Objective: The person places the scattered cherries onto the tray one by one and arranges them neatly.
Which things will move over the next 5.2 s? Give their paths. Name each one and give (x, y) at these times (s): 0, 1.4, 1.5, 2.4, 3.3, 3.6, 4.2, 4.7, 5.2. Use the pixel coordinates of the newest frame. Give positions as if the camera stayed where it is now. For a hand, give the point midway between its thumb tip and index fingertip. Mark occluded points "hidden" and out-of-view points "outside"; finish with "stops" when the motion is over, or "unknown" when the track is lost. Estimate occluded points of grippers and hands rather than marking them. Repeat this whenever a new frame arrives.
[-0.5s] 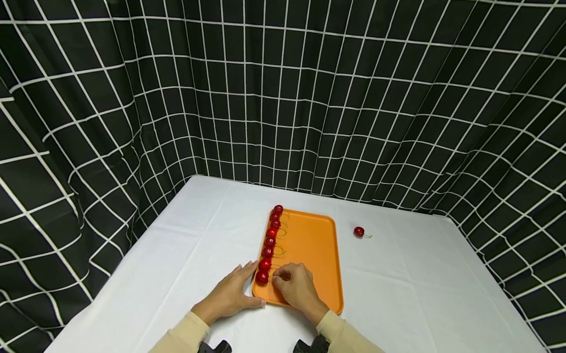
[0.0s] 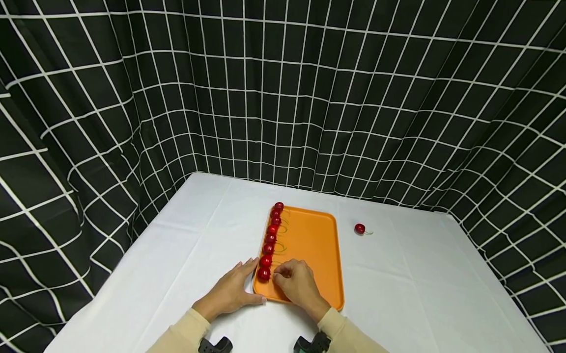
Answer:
red cherry with green stem: (359, 228) (359, 228) (359, 228) (363, 227) (343, 226) (322, 236) (273, 270) (264, 285) (262, 287)
right hand: (280, 275) (386, 213) (385, 219) (377, 236) (357, 236) (337, 245) (290, 276) (283, 290) (281, 291)

